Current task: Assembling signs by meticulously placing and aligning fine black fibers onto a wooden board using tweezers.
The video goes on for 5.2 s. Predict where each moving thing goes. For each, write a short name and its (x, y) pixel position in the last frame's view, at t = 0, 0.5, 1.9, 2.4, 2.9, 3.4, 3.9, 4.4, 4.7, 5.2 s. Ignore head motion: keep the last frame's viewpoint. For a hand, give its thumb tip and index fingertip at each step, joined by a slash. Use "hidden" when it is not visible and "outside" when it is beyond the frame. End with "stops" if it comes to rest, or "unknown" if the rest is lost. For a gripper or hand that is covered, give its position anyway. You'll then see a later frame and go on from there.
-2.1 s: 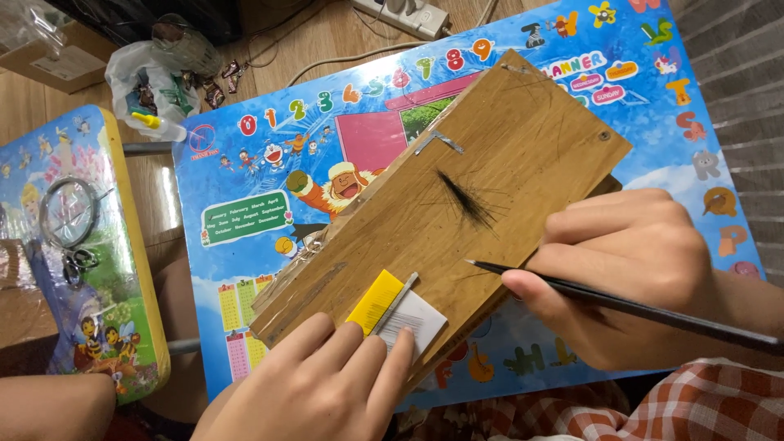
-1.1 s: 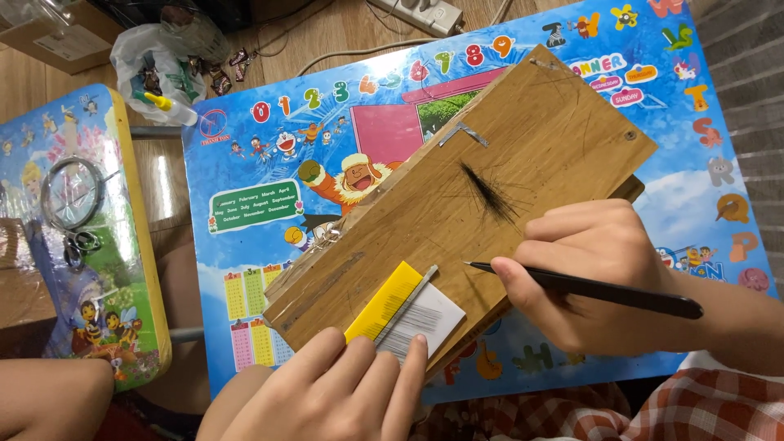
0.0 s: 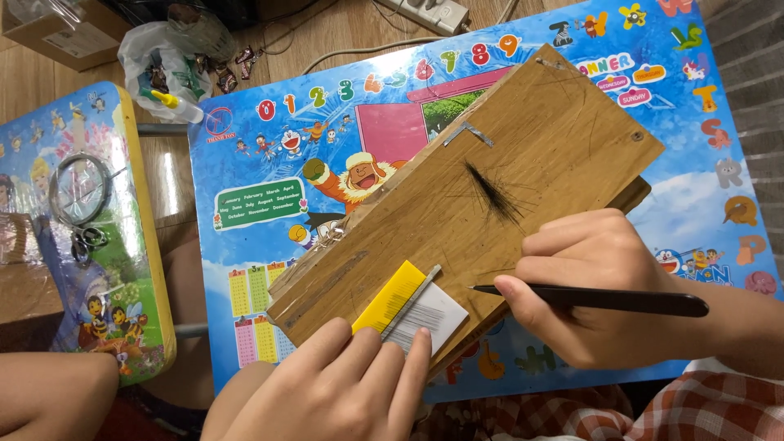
black tweezers: (590, 298) (629, 326) (588, 330) (580, 322) (579, 324) (575, 324) (574, 325) (580, 327) (578, 325) (570, 334)
left hand: (413, 356)/(414, 336) (414, 355)/(416, 336) (385, 353)/(394, 327) (379, 348)/(392, 324) (378, 347)/(395, 314) (376, 341)/(393, 311) (388, 335)/(413, 298) (406, 312)/(405, 315) (405, 314)/(406, 319) (489, 382)/(431, 296)
right hand: (502, 278)/(563, 307) (529, 313)/(568, 315) (501, 321)/(539, 324) (495, 311)/(530, 316) (496, 312)/(531, 317) (493, 311)/(530, 315) (492, 311)/(530, 315) (501, 323)/(531, 320) (497, 324)/(530, 319) (497, 351)/(511, 327)

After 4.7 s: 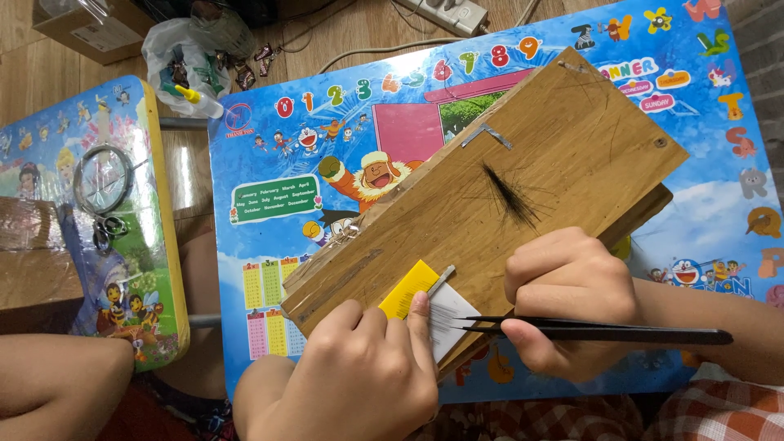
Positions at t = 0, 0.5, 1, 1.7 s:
black tweezers: (593, 330) (585, 339) (573, 351) (584, 362)
left hand: (416, 312)/(416, 317) (501, 383)/(444, 295) (437, 327)/(410, 384) (436, 330)/(415, 384)
right hand: (511, 325)/(543, 322) (510, 352)/(524, 329) (515, 372)/(517, 341) (524, 376)/(519, 349)

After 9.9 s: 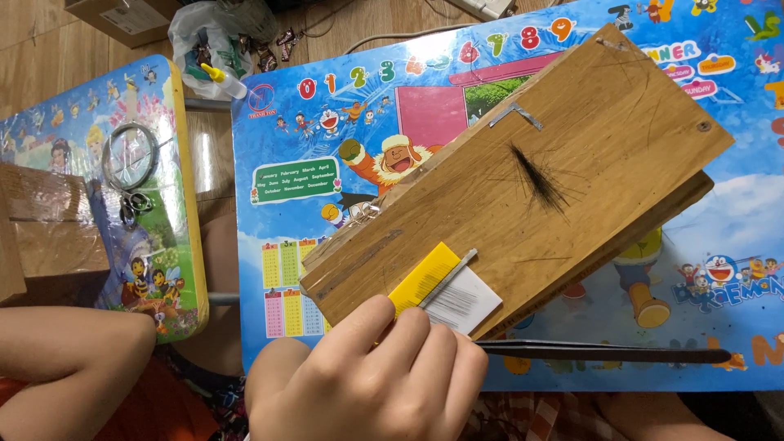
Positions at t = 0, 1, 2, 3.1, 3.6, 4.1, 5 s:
black tweezers: (593, 352) (629, 390) (632, 403) (618, 389) (650, 351) (638, 368) (639, 408)
left hand: (432, 316)/(414, 385) (384, 402)/(417, 415) (368, 389)/(426, 387) unknown

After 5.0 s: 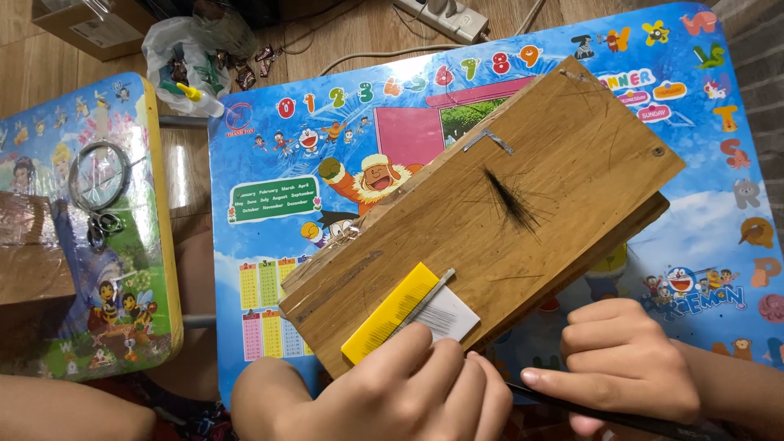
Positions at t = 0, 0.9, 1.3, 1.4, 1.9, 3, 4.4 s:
black tweezers: (606, 415) (614, 409) (632, 312) (640, 294) (675, 303) (615, 289) (613, 298)
left hand: (371, 402)/(422, 400) (448, 345)/(470, 344) (446, 325)/(450, 317) (446, 321)/(450, 309) (477, 302)/(476, 289) (490, 301)/(501, 252) (509, 342)/(495, 252)
right hand: (579, 426)/(522, 375) (582, 424)/(541, 368) (607, 319)/(577, 276) (613, 300)/(588, 258) (648, 304)/(610, 268) (587, 291)/(571, 255) (589, 295)/(570, 263)

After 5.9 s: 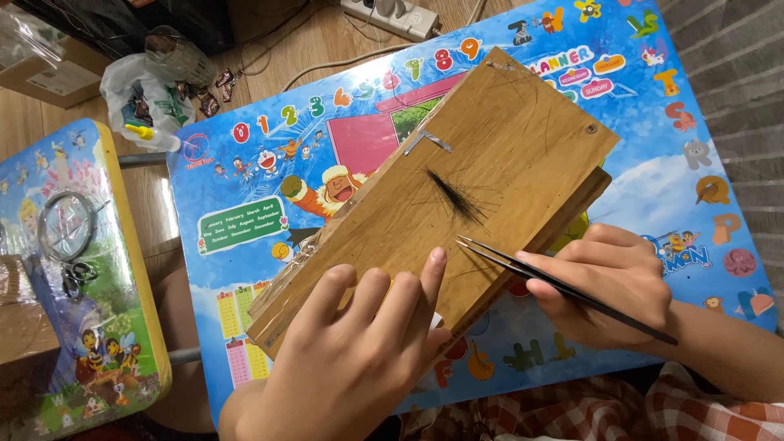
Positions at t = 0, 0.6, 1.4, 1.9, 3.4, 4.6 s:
black tweezers: (566, 289) (555, 301) (551, 308) (549, 313) (529, 310) (541, 355)
right hand: (538, 286)/(522, 257) (527, 286)/(515, 263) (522, 294)/(515, 268) (517, 298)/(516, 274) (506, 301)/(507, 272) (523, 351)/(522, 319)

